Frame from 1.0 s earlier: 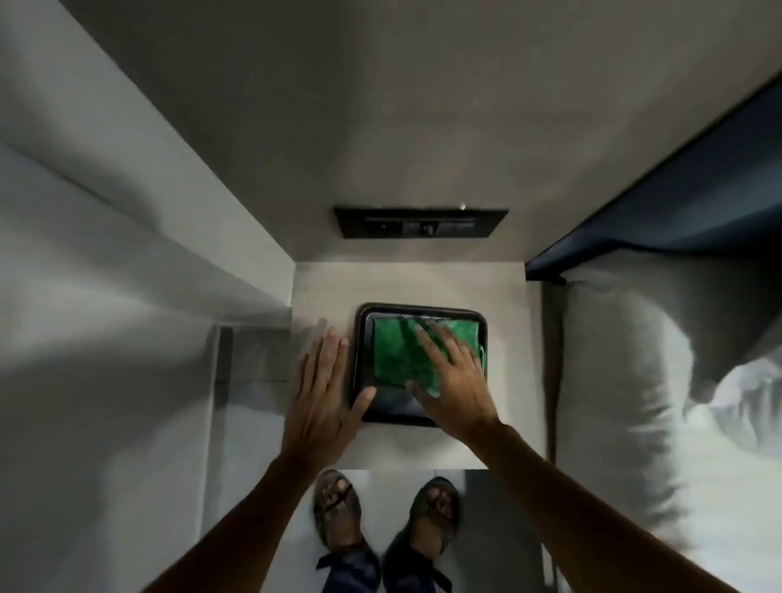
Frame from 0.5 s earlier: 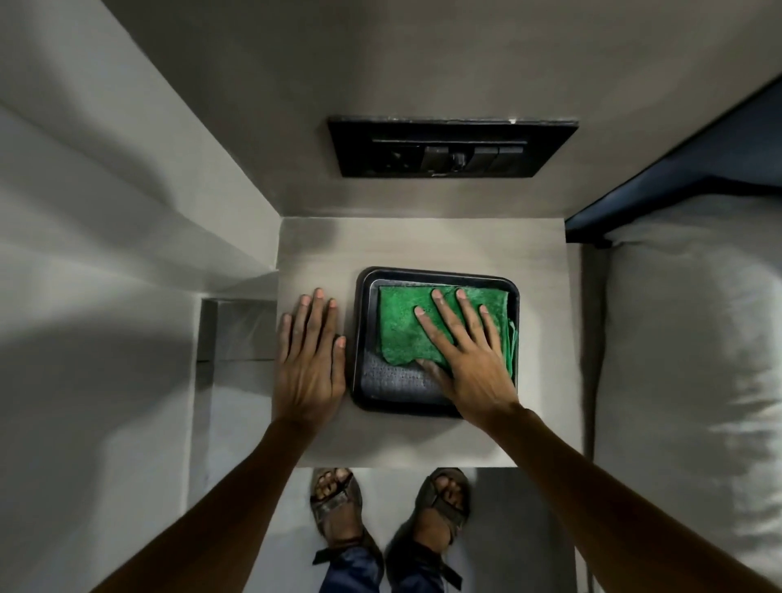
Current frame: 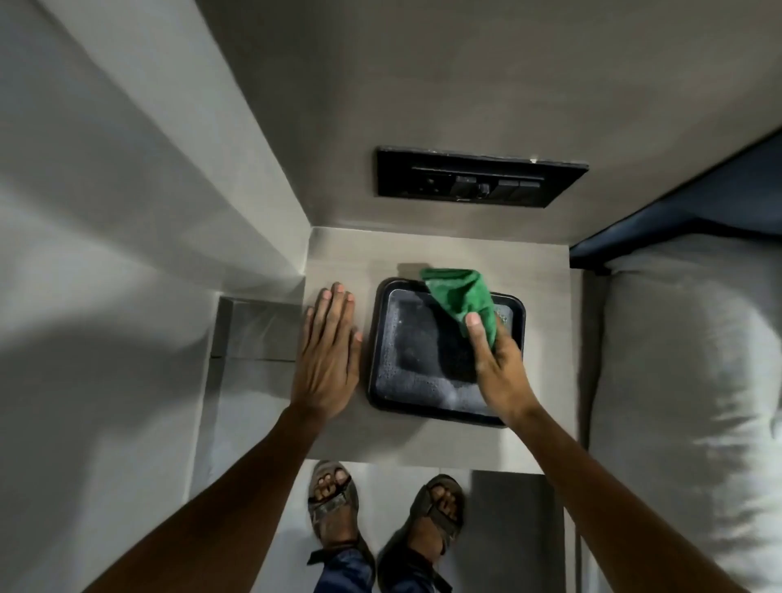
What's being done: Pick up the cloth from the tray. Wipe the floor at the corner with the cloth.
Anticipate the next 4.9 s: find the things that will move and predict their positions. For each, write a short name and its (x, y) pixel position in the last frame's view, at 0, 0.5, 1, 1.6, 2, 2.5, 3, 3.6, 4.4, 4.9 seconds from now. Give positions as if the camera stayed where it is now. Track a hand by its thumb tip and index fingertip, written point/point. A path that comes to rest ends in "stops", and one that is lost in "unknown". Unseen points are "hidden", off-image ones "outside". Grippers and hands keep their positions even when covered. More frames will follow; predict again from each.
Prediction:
green cloth: (464, 301) (274, 372) (160, 475) (224, 480) (225, 480) (224, 481) (223, 479) (222, 479) (233, 444) (223, 483)
left hand: (353, 332)/(345, 294) (220, 403)/(199, 366) (189, 540)/(170, 516) (236, 541)/(216, 541) (237, 538)/(213, 538) (227, 546)/(203, 545) stops
right hand: (470, 318)/(460, 305) (285, 356)/(267, 343) (158, 460)/(157, 468) (242, 513)/(212, 498) (230, 514)/(214, 494) (231, 505)/(213, 491) (230, 506)/(214, 491) (227, 501)/(213, 487) (227, 464)/(218, 445) (229, 501)/(211, 490)

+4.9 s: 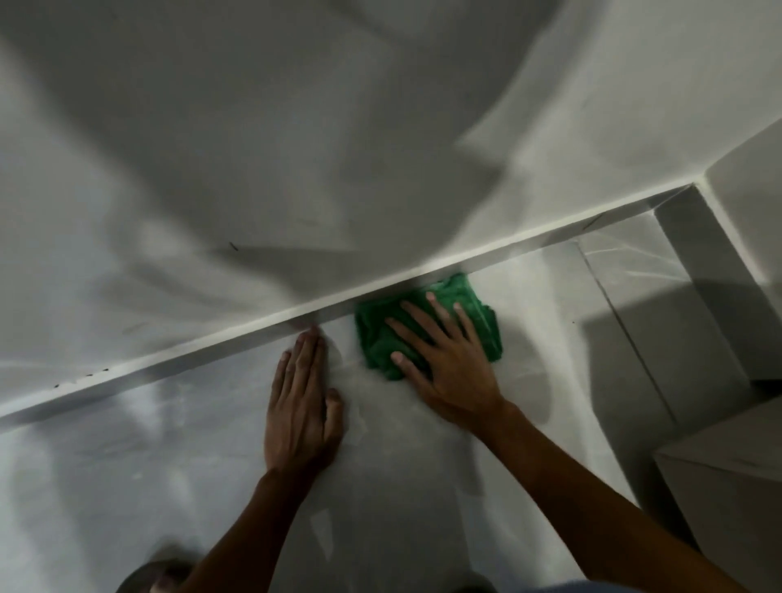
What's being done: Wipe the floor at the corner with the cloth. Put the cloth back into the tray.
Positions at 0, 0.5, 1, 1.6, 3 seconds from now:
green cloth: (426, 326) (420, 330) (440, 325) (496, 301) hidden
right hand: (401, 348)/(398, 311) (381, 357)/(384, 318) (390, 341)/(400, 311) (463, 303)/(463, 289) unknown

